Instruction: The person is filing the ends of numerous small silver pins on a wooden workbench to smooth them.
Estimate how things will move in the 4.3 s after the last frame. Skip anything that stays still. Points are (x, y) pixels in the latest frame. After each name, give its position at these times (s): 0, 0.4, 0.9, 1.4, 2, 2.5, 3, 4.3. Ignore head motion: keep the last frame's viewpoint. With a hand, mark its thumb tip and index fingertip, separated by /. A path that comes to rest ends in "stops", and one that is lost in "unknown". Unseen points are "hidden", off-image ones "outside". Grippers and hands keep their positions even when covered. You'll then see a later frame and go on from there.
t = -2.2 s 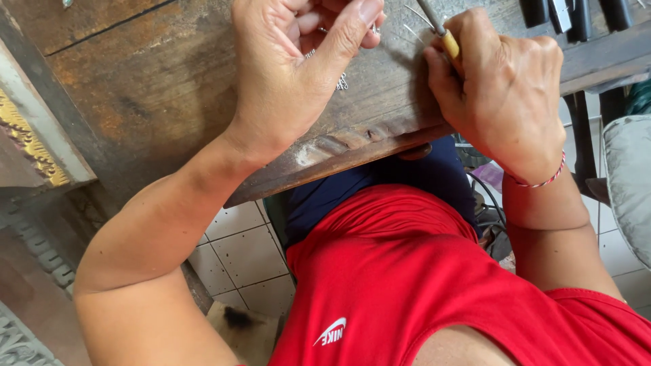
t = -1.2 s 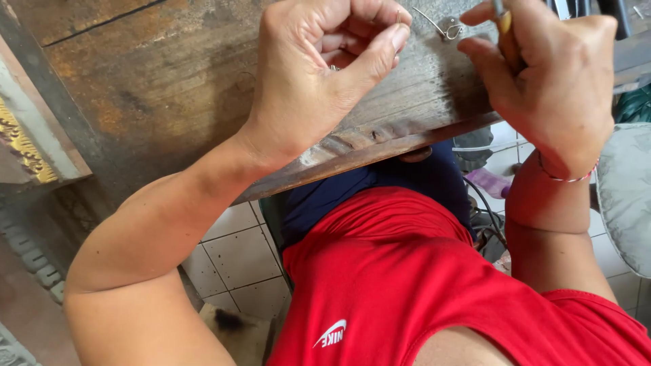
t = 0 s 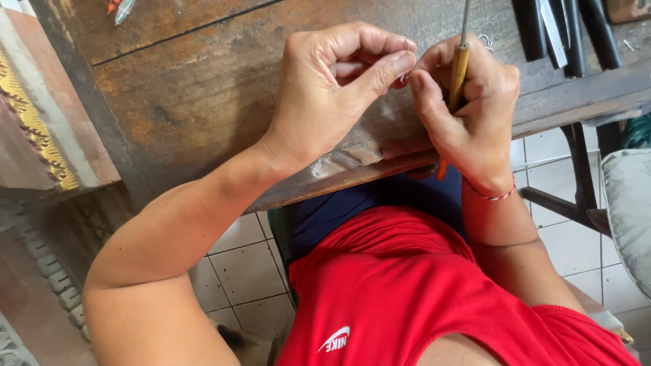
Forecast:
needle file with wooden handle: (463, 51) (437, 75) (425, 87) (425, 93) (423, 86) (444, 69) (442, 86) (426, 73)
small bunch of silver pins: (405, 69) (400, 73) (405, 90) (406, 95) (403, 96) (413, 80) (416, 86) (386, 31)
left hand: (412, 62)/(412, 52) (407, 57)/(404, 53) (408, 75)/(407, 74) (409, 81)/(409, 80) (406, 83)/(403, 81) (411, 71)/(412, 65) (414, 79)/(415, 76) (392, 27)/(385, 36)
right hand: (418, 65)/(430, 79) (389, 101)/(418, 36) (403, 99)/(405, 52) (402, 103)/(407, 63) (404, 105)/(408, 62) (402, 108)/(421, 44) (422, 97)/(436, 109) (423, 87)/(427, 39)

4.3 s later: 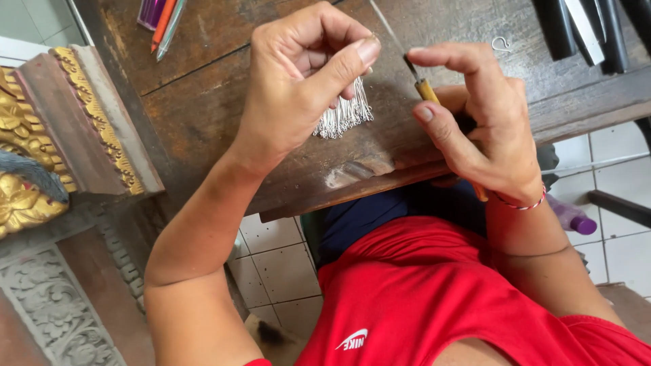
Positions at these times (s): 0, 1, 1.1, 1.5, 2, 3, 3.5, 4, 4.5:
needle file with wooden handle: (422, 87) (416, 96) (415, 99) (416, 100) (416, 98) (469, 67) (466, 66) (473, 158) (444, 179)
small bunch of silver pins: (372, 53) (374, 61) (374, 64) (376, 63) (375, 60) (414, 101) (415, 101) (370, 162) (336, 209)
left hand: (377, 49)/(372, 57) (379, 66)/(365, 73) (379, 67)/(365, 75) (378, 67)/(365, 78) (379, 66)/(367, 73) (419, 102)/(407, 104) (415, 106)/(408, 105) unknown
right hand: (419, 101)/(421, 54) (418, 106)/(403, 72) (418, 107)/(404, 73) (418, 108)/(403, 74) (416, 108)/(402, 71) (424, 86)/(431, 98) (427, 85)/(429, 98) (473, 88)/(474, 120) unknown

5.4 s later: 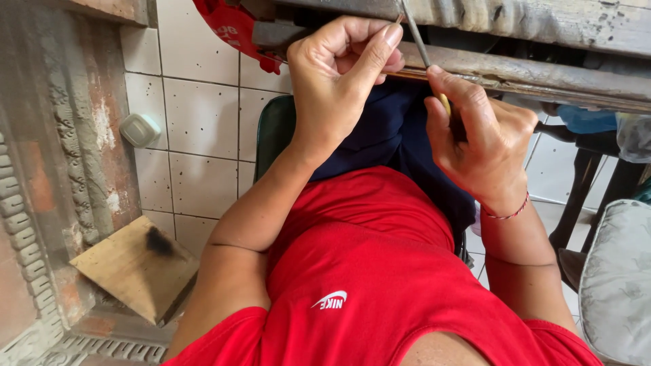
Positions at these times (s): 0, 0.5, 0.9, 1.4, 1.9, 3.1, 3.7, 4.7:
needle file with wooden handle: (441, 94) (429, 58) (431, 91) (435, 75) (488, 60) (462, 72) (437, 86) (427, 71)
small bunch of silver pins: (399, 19) (397, 18) (396, 15) (398, 12) (413, 73) (405, 16) stops
left hand: (394, 33)/(398, 39) (394, 28)/(397, 34) (393, 25)/(397, 36) (393, 26)/(395, 35) (405, 85)/(404, 90) (399, 29)/(402, 29) (403, 23)/(403, 30) (405, 23)/(407, 31)
right hand: (439, 93)/(437, 74) (427, 54)/(421, 30) (431, 93)/(427, 74) (430, 74)/(430, 49) (425, 73)/(429, 49) (454, 87)/(474, 52) (436, 97)/(436, 68) (426, 77)/(425, 46)

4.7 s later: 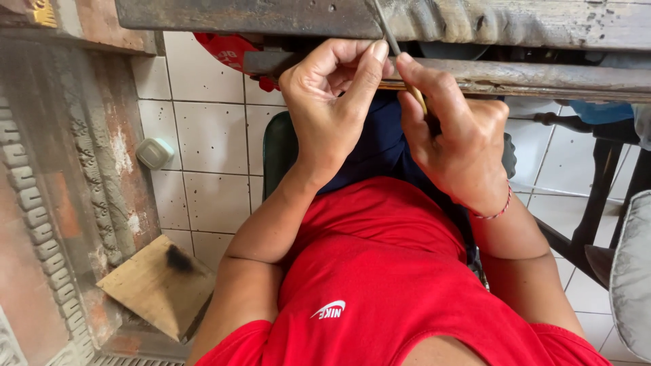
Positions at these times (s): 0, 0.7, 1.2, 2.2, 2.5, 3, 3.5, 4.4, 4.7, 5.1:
needle file with wooden handle: (411, 87) (417, 67) (432, 97) (417, 59) (425, 69) (420, 104) (419, 98) (408, 81) (430, 77) (429, 94)
small bunch of silver pins: (384, 38) (385, 35) (385, 38) (380, 30) (377, 38) (376, 37) (373, 29) (370, 27) (371, 30) (373, 34)
left hand: (381, 48)/(385, 54) (383, 51)/(385, 58) (378, 44)/(379, 48) (382, 42)/(378, 44) (370, 56)/(374, 48) (371, 52)/(370, 48) (360, 47)/(370, 33) (361, 47)/(368, 33) (363, 47)/(366, 34) (365, 56)/(367, 37)
right hand: (411, 94)/(406, 65) (415, 82)/(410, 46) (428, 110)/(430, 77) (412, 74)/(416, 36) (419, 84)/(443, 26) (420, 117)/(422, 91) (417, 110)/(418, 78) (407, 97)/(403, 63) (426, 89)/(426, 58) (425, 104)/(425, 75)

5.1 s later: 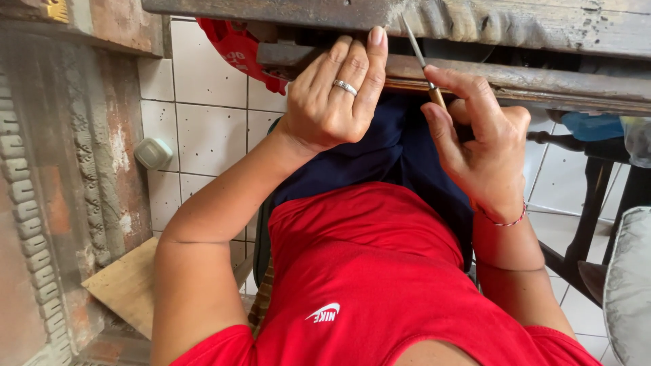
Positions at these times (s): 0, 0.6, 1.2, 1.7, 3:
needle file with wooden handle: (433, 90) (417, 54) (418, 91) (404, 67) (422, 97)
left hand: (375, 48)/(378, 31) (374, 44)/(377, 29) (376, 43)/(375, 47) (375, 43)/(376, 46) (378, 40)/(378, 26)
right hand: (429, 101)/(430, 72) (412, 67)/(409, 33) (414, 101)/(419, 71) (402, 75)/(400, 44) (419, 101)/(416, 75)

